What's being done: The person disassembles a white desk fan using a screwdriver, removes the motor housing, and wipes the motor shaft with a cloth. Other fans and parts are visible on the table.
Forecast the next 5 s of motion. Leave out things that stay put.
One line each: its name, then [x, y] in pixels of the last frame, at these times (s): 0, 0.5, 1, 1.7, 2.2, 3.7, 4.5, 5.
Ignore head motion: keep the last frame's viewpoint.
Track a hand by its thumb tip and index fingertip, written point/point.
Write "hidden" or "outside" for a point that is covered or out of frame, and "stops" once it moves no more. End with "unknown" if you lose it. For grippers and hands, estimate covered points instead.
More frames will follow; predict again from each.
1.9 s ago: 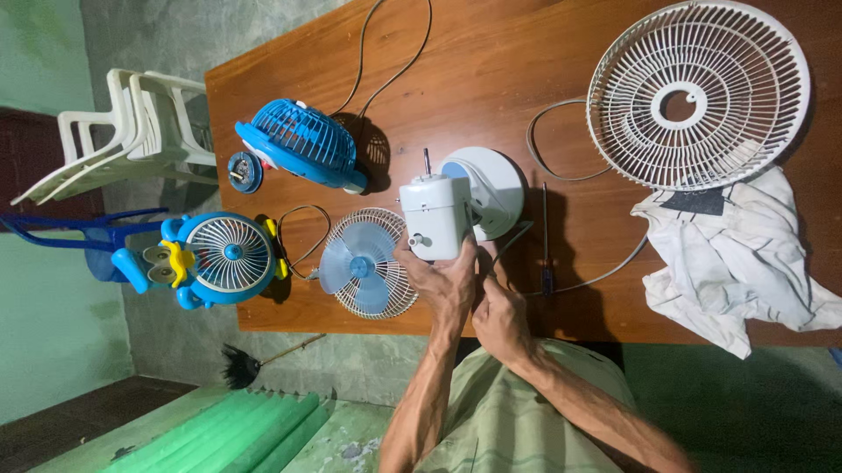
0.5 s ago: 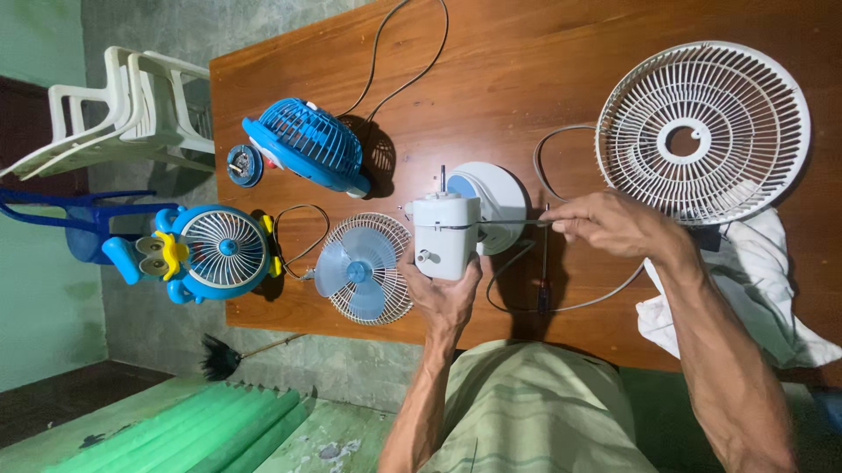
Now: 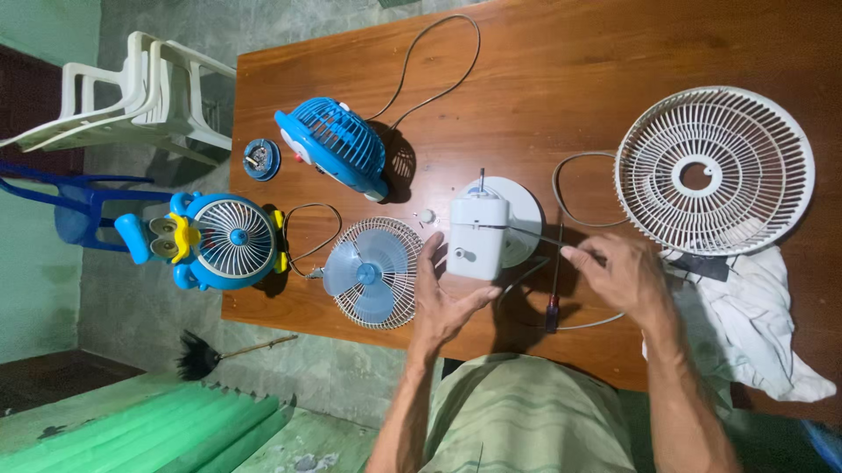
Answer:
white desk fan body with motor: [497, 226] [486, 227] [468, 234] [469, 249] [473, 242] [461, 256] stops
shallow white front motor cover: [479, 210] [484, 205] [485, 208] [485, 213] [484, 215] [477, 226] stops
deep white rear motor cover: [475, 251] [483, 249] [481, 253] [488, 259] [508, 250] [495, 263] stops
long purple-handled screwdriver: [559, 244] [571, 264] [560, 330] [491, 313] [511, 301] [461, 346] [469, 339] [463, 338]
left hand: [495, 295]/[436, 239] [456, 248]/[476, 238] [433, 235]/[436, 226] [470, 197]/[492, 213] [456, 191]/[489, 203] [460, 226]/[490, 207] [464, 236]/[495, 206] [464, 234]/[495, 204]
right hand: [570, 254]/[582, 256] [565, 266]/[564, 274] [547, 312]/[548, 312] [530, 256]/[501, 267] [557, 235]/[522, 254] [495, 315]/[486, 322] [503, 312]/[496, 324] [499, 310]/[492, 323]

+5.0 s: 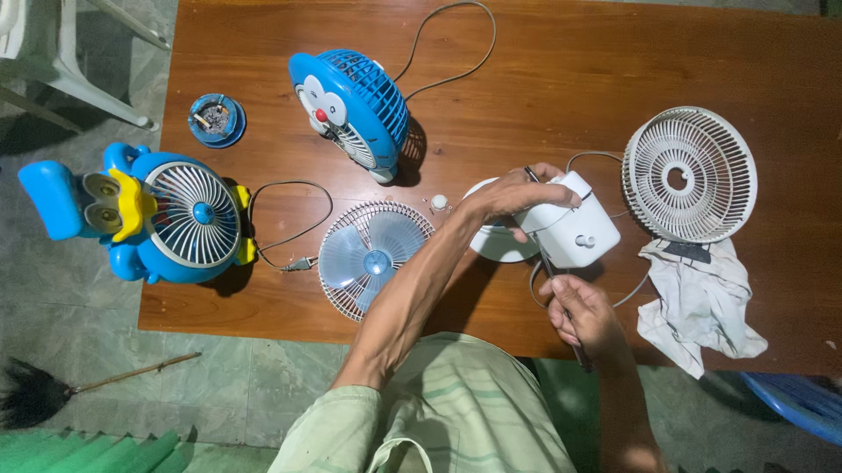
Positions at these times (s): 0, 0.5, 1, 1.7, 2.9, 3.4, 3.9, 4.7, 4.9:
shallow white front motor cover: [555, 202] [552, 202] [552, 199] [551, 201] [551, 205] [550, 206] [543, 203] [535, 201] [532, 202]
long purple-handled screwdriver: [560, 300] [556, 299] [560, 303] [560, 302] [502, 308] [498, 285] [512, 298] stops
left hand: [570, 202]/[564, 185] [570, 204]/[562, 187] [566, 200]/[558, 185] [568, 204]/[560, 189] [566, 201]/[558, 187] [563, 201]/[556, 186] [558, 198]/[552, 187] [548, 195]/[543, 186] [542, 192]/[540, 190]
right hand: [562, 281]/[544, 295] [557, 279]/[539, 293] [561, 283]/[544, 297] [561, 279]/[543, 293] [518, 283]/[502, 288] [503, 291]/[503, 284] [591, 273]/[620, 257] [551, 258]/[593, 213] [552, 259]/[594, 214]

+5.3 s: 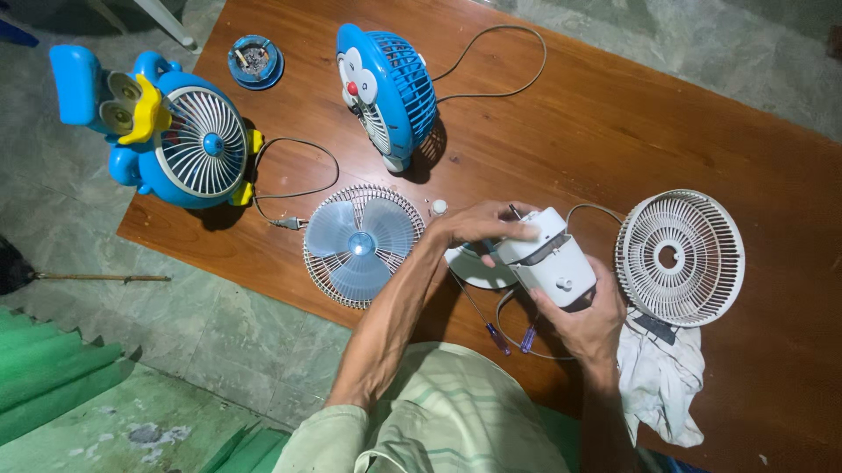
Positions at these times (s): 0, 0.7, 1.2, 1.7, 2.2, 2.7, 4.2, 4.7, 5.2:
white desk fan body with motor: [508, 258] [516, 260] [517, 261] [517, 263] [515, 265] [521, 257] [519, 238] [530, 243] [531, 245]
shallow white front motor cover: [531, 234] [530, 235] [530, 236] [530, 237] [528, 236] [537, 227] [530, 169] [530, 180] [533, 181]
deep white rear motor cover: [558, 273] [573, 261] [573, 263] [572, 265] [572, 262] [582, 252] [553, 186] [557, 192] [563, 192]
left hand: [533, 235]/[535, 217] [507, 273]/[534, 211] [504, 271]/[537, 214] [499, 271]/[531, 212] [501, 269]/[535, 213] [510, 270]/[525, 213] [535, 164]/[545, 189] [540, 177]/[540, 196] [546, 185]/[541, 203]
right hand: [536, 292]/[581, 257] [553, 296]/[581, 246] [553, 297]/[580, 246] [553, 298]/[582, 241] [553, 297]/[576, 242] [568, 280]/[599, 230] [573, 179]/[563, 190] [579, 190]/[565, 197] [561, 292]/[561, 288]

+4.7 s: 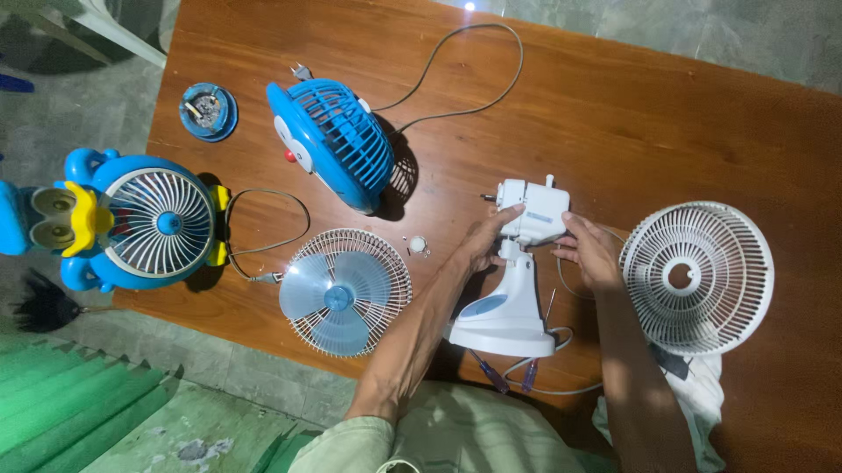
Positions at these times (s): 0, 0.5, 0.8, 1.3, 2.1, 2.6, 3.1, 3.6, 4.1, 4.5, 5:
white desk fan body with motor: [516, 279] [517, 279] [518, 286] [516, 284] [508, 287] [505, 289] [504, 288] [501, 291] [501, 292] [505, 296] [507, 298]
deep white rear motor cover: [545, 214] [550, 216] [549, 229] [544, 223] [540, 221] [537, 222] [537, 223] [532, 226] [531, 226] [536, 229] [542, 231]
long purple-handled screwdriver: [485, 367] [485, 367] [473, 365] [507, 330] [568, 267] [560, 274] [564, 258] [561, 259] [554, 267] [543, 264] [574, 264]
left hand: [518, 208]/[526, 220] [526, 215]/[529, 225] [520, 224]/[522, 240] [514, 219]/[517, 233] [515, 221]/[515, 237] [517, 225]/[511, 240] [517, 227]/[508, 241] stops
right hand: [568, 214]/[557, 215] [539, 358]/[540, 352] [485, 397]/[483, 396] [471, 386]/[471, 365] [571, 269]/[595, 298] [560, 268]/[585, 298] [567, 258]/[598, 272] [564, 259]/[584, 263] [558, 270]/[583, 281] [541, 257]/[560, 268] [574, 280]/[578, 273]

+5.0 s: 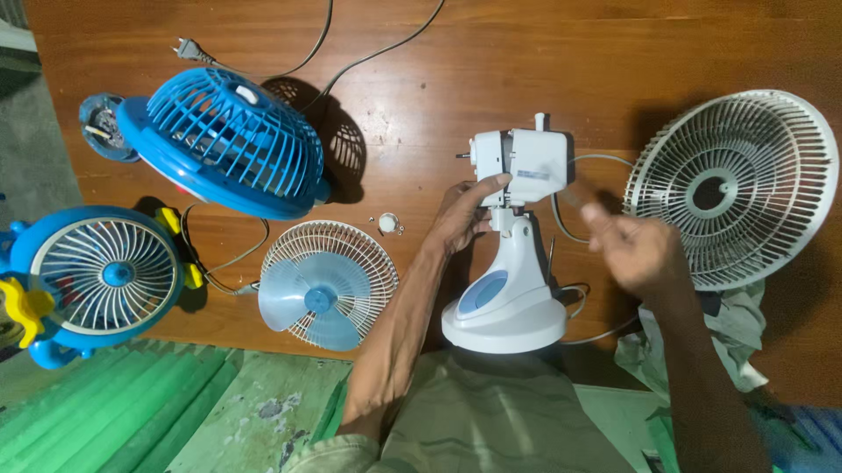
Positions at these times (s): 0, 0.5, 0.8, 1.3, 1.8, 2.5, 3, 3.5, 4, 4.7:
white desk fan body with motor: [513, 254] [513, 277] [512, 292] [508, 306] [504, 310] [501, 354] [482, 359] [473, 352] stops
shallow white front motor cover: [488, 162] [484, 192] [481, 211] [477, 234] [478, 297] [475, 396] [421, 424] [363, 430] [362, 421] [371, 403]
deep white rear motor cover: [539, 164] [544, 195] [549, 218] [559, 256] [562, 349] [542, 441] [540, 432] [526, 430] stops
long purple-handled screwdriver: [587, 200] [584, 187] [599, 202] [623, 227] [625, 295] [600, 378] [600, 387] [582, 418] [604, 434] outside
left hand: [499, 180]/[507, 189] [500, 212]/[503, 204] [495, 231]/[492, 213] [493, 253]/[488, 226] [503, 333]/[473, 255] [497, 419]/[460, 337] [453, 451]/[415, 363] [353, 433]/[394, 404] [332, 406]/[393, 400] [339, 382]/[400, 391]
right hand: [586, 228]/[592, 212] [544, 194]/[545, 201] [557, 218]/[558, 208] [572, 252]/[574, 213] [565, 358]/[572, 252] [551, 418]/[551, 345] [551, 420]/[566, 340] [551, 420]/[553, 375] [577, 413]/[573, 401] [523, 456]/[523, 446]

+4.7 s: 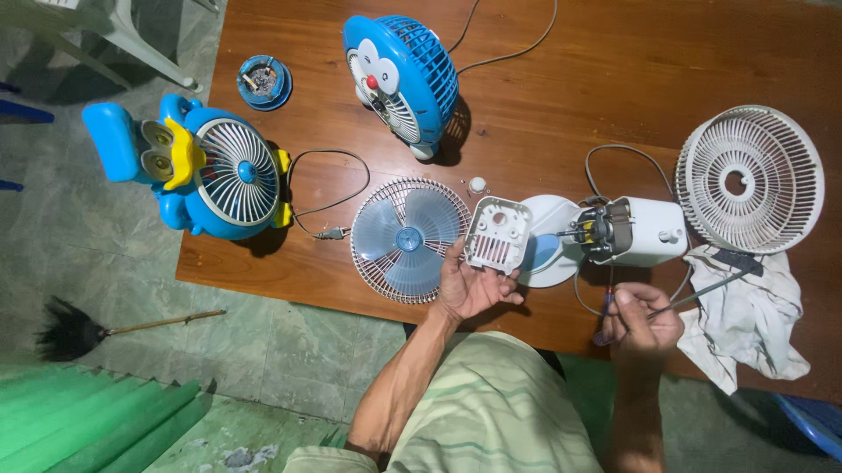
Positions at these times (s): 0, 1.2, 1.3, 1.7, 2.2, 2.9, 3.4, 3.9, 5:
white desk fan body with motor: [576, 234] [576, 234] [576, 234] [576, 234] [576, 234] [556, 231] [563, 233] [555, 228] [555, 228]
shallow white front motor cover: [499, 235] [498, 203] [505, 190] [539, 148] stops
deep white rear motor cover: [653, 231] [653, 231] [653, 231] [653, 231] [653, 231] [637, 223] [667, 220] [696, 235] [715, 285]
long purple-handled screwdriver: [672, 305] [686, 307] [695, 310] [717, 299] [740, 276] [683, 218] [731, 198] [697, 276] [721, 260]
left hand: [457, 237]/[512, 247] [465, 204]/[510, 221] [474, 191]/[512, 209] [511, 137]/[541, 164] [510, 144]/[534, 166] [494, 197]/[506, 202] [509, 227]/[516, 225] [530, 255]/[532, 259] [673, 310]/[648, 290]
right hand: [625, 293]/[622, 288] [626, 293]/[624, 286] [634, 295]/[632, 290] [660, 286]/[660, 281] [678, 268]/[687, 254] [634, 262]/[646, 198] [672, 261]/[682, 190] [739, 251]/[708, 208] [748, 277]/[706, 247]

